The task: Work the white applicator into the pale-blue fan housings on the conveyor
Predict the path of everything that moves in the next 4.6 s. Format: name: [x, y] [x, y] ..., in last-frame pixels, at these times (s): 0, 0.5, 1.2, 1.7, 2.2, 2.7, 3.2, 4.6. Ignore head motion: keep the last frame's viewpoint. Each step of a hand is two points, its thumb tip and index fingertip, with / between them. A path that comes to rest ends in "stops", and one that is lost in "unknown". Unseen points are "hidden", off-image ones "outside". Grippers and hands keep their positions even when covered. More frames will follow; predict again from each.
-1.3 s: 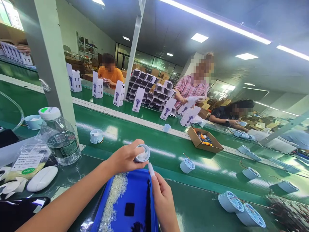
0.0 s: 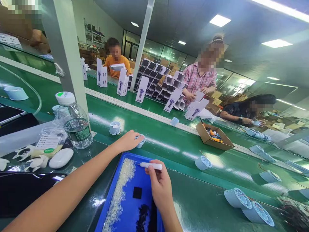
white applicator: [152, 166] [150, 164] [167, 162] [155, 166] [143, 182] [169, 165] [167, 165] [159, 163]
pale-blue fan housing: [141, 140] [188, 158] stops
pale-blue fan housing: [115, 128] [122, 129] [132, 130] [134, 124] [143, 132] [149, 143] [151, 143] [160, 143]
left hand: [144, 136]/[143, 139] [126, 131]/[122, 128] [132, 127]/[127, 130] [136, 119]/[128, 122] [144, 122]/[140, 126] [155, 134]/[151, 139] [157, 136]/[151, 140] [164, 142]/[158, 138]
right hand: [151, 165]/[150, 163] [149, 164]/[148, 161] [166, 161]/[164, 163] [153, 164]/[152, 167] [141, 181]/[142, 185] [171, 167]/[170, 163] [169, 166]/[168, 162] [158, 171]/[151, 165]

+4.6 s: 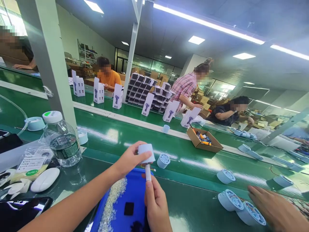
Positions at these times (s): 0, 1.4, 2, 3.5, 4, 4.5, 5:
white applicator: [148, 174] [140, 175] [139, 187] [156, 173] [143, 180] [151, 181] [142, 189]
pale-blue fan housing: [146, 153] [167, 161] stops
pale-blue fan housing: [82, 137] [82, 137] [106, 153] [117, 143] [118, 144] [116, 144] [113, 144]
right hand: [147, 182]/[141, 178] [140, 175]/[139, 173] [138, 181]/[140, 187] [154, 170]/[155, 174] [142, 177]/[143, 181] [148, 176]/[151, 185] [138, 187]/[139, 191]

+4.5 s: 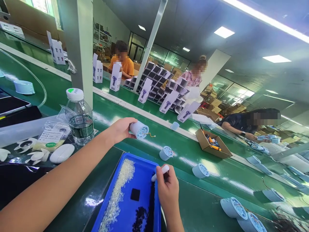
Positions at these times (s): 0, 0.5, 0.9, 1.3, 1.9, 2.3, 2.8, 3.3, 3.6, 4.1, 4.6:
white applicator: [161, 173] [153, 178] [161, 176] [166, 169] [163, 168] [150, 167] [163, 164] [169, 162] [165, 162] [151, 164] [151, 166]
pale-blue fan housing: [140, 130] [139, 131] [147, 138] [154, 143] [158, 144] [156, 149] [159, 136] [162, 150] [148, 139] [142, 136] [162, 148]
pale-blue fan housing: [104, 116] [104, 116] [104, 116] [104, 116] [104, 116] [104, 116] [104, 116] [104, 116] [104, 116] [104, 116] [114, 122]
left hand: [138, 120]/[138, 122] [143, 121]/[141, 125] [150, 129]/[146, 134] [157, 136]/[150, 140] [161, 138]/[152, 142] [150, 133]/[147, 142] [162, 146]/[159, 137] [160, 160]/[158, 150] [148, 145]/[152, 134] [141, 141]/[143, 140] [129, 130]/[127, 127]
right hand: [159, 167]/[160, 176] [149, 176]/[149, 180] [160, 179]/[160, 174] [167, 171]/[167, 165] [161, 170]/[160, 164] [151, 173]/[142, 166] [166, 170]/[157, 166] [170, 167]/[161, 164] [165, 168]/[163, 161] [152, 163]/[149, 162] [152, 165]/[149, 165]

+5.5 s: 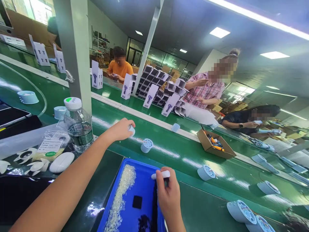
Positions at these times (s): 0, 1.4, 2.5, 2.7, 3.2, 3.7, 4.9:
white applicator: [161, 175] [146, 182] [171, 171] [171, 171] [157, 169] [161, 169] [159, 173]
pale-blue fan housing: [131, 131] [142, 125] [167, 147] [169, 148] [175, 153] [178, 154] [170, 153]
left hand: [132, 133]/[134, 128] [143, 116]/[143, 118] [160, 139]/[155, 143] [161, 140]/[156, 144] [160, 135]/[154, 146] [167, 142]/[161, 147] [165, 162]/[161, 156]
right hand: [158, 172]/[158, 176] [146, 180]/[145, 183] [173, 174]/[172, 169] [172, 173]/[171, 166] [156, 175]/[147, 175] [164, 175]/[155, 165] [157, 173]/[152, 166]

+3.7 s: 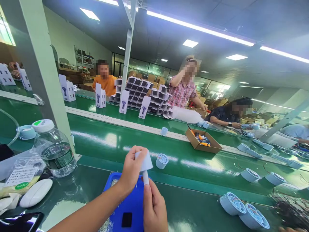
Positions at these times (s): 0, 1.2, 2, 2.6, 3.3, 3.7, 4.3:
white applicator: [146, 179] [146, 184] [138, 187] [140, 188] [144, 189] [143, 192] [151, 201]
pale-blue fan housing: [144, 161] [145, 160] [163, 166] stops
pale-blue fan housing: [71, 149] [71, 149] [71, 149] [71, 149] [93, 148] [105, 147] [102, 151]
left hand: [147, 150]/[143, 156] [147, 171]/[143, 165] [122, 143]/[119, 138] [109, 148]/[102, 147] [115, 153]/[114, 148] [119, 142]/[117, 144] [124, 133]/[120, 137]
right hand: [147, 185]/[140, 176] [143, 184]/[140, 178] [138, 185]/[136, 186] [139, 186]/[138, 188] [144, 184]/[142, 187] [142, 190]/[140, 192] [146, 192]/[151, 204]

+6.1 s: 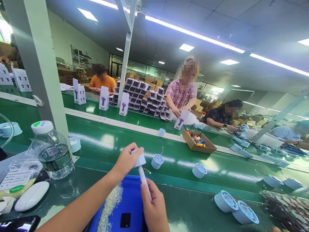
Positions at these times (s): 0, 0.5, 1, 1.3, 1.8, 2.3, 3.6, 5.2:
white applicator: [144, 181] [143, 177] [143, 198] [141, 209] [139, 208] [144, 215] [157, 184] [141, 184]
pale-blue fan housing: [139, 158] [142, 160] [126, 148] [128, 149] [127, 154] stops
pale-blue fan housing: [74, 144] [74, 144] [74, 144] [74, 144] [74, 144] [74, 144] [136, 157] [143, 166]
left hand: [144, 148]/[137, 156] [146, 153]/[143, 156] [132, 151]/[127, 144] [133, 152]/[127, 145] [130, 160]/[131, 151] [112, 147]/[106, 142] [140, 147]/[139, 152] [139, 148]/[136, 158]
right hand: [143, 185]/[139, 186] [142, 184]/[136, 183] [140, 196]/[143, 198] [137, 200]/[141, 211] [136, 201]/[139, 212] [139, 205]/[146, 222] [160, 186]/[157, 180] [141, 191]/[134, 186]

